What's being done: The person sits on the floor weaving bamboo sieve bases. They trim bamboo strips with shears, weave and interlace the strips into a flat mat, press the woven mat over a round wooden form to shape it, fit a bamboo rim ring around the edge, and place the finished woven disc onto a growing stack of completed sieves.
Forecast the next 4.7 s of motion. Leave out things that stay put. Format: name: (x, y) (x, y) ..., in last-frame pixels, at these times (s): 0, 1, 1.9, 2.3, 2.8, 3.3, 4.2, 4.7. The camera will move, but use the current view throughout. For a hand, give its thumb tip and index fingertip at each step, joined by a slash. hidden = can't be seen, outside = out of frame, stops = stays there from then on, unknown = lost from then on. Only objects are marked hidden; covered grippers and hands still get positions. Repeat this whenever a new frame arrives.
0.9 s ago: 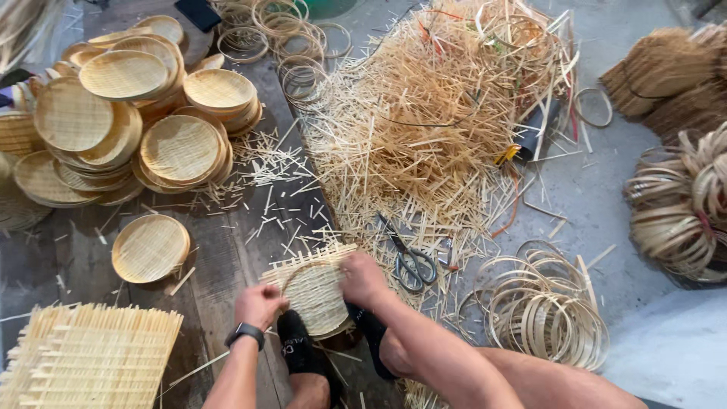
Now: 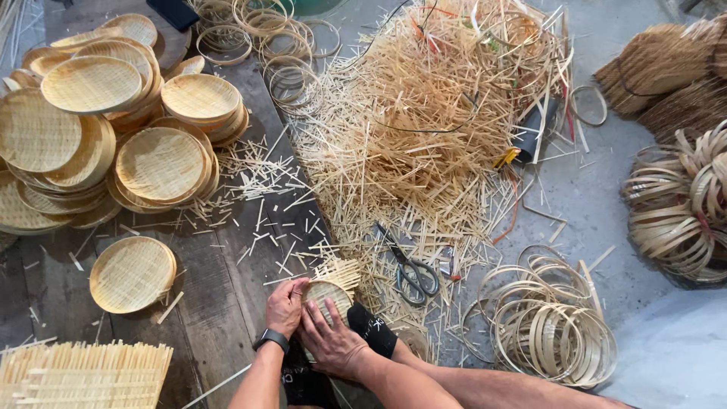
large metal shears: (407, 269) (407, 269) (407, 269) (401, 272) (369, 319) (365, 293) (367, 287) (369, 285)
round wooden form with handle: hidden hidden (315, 319) (317, 307) (322, 306) (322, 304) (328, 311) (322, 312)
woven bamboo sieve base: (328, 293) (320, 318) (313, 321) (319, 308) (320, 307) (321, 304) (326, 312) (321, 312)
bamboo rim ring: (325, 304) (318, 318) hidden hidden hidden hidden hidden hidden
left hand: (304, 280)/(306, 278) (303, 278)/(301, 283) (326, 347)/(309, 342) (336, 320)/(309, 297) (346, 324)/(312, 295) (352, 316)/(322, 289) (341, 339)/(343, 305) (338, 327)/(314, 294)
right hand: (313, 368)/(298, 323) (304, 270)/(310, 278) (413, 283)/(416, 270) (405, 295)/(407, 282) (362, 329)/(376, 338) (382, 308)/(397, 288) (381, 291)/(389, 274) (380, 287)/(390, 275)

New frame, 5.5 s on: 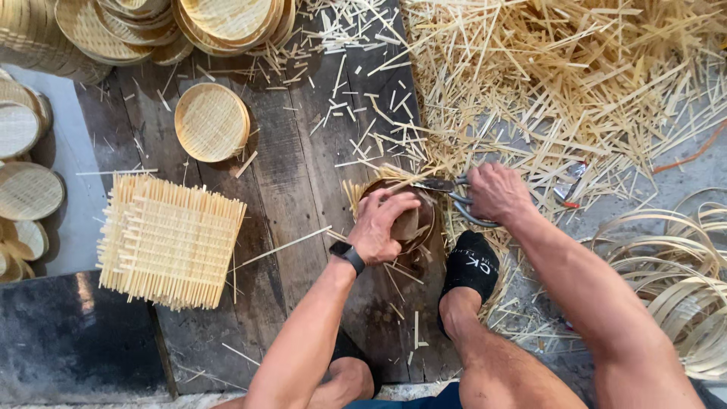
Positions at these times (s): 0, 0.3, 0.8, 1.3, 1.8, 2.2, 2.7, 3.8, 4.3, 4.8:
large metal shears: (454, 191) (463, 192) (451, 191) (450, 192) (458, 194) (510, 166) stops
round wooden form with handle: (401, 216) (399, 215) (398, 213) (398, 213) (398, 217) (404, 223) (404, 223) (408, 208) (428, 213) (450, 236)
woven bamboo sieve base: (395, 210) (394, 211) (396, 212) (396, 212) (396, 215) (397, 219) (410, 221) (408, 207) (419, 186) (366, 195)
left hand: (398, 241)/(413, 199) (423, 232)/(389, 191) (418, 232)/(389, 185) (410, 231)/(383, 189) (394, 240)/(397, 196) (375, 184)/(372, 188) (397, 179)/(393, 178) (389, 228)/(392, 226) (412, 199)/(407, 179) (397, 224)/(385, 209)
right hand: (469, 196)/(481, 177) (478, 206)/(492, 180) (468, 201)/(485, 183) (467, 202)/(482, 183) (472, 201)/(487, 194) (481, 203)/(499, 193) (437, 205)/(441, 207) (433, 220)/(429, 224) (434, 207)/(431, 196) (491, 232)/(463, 217)

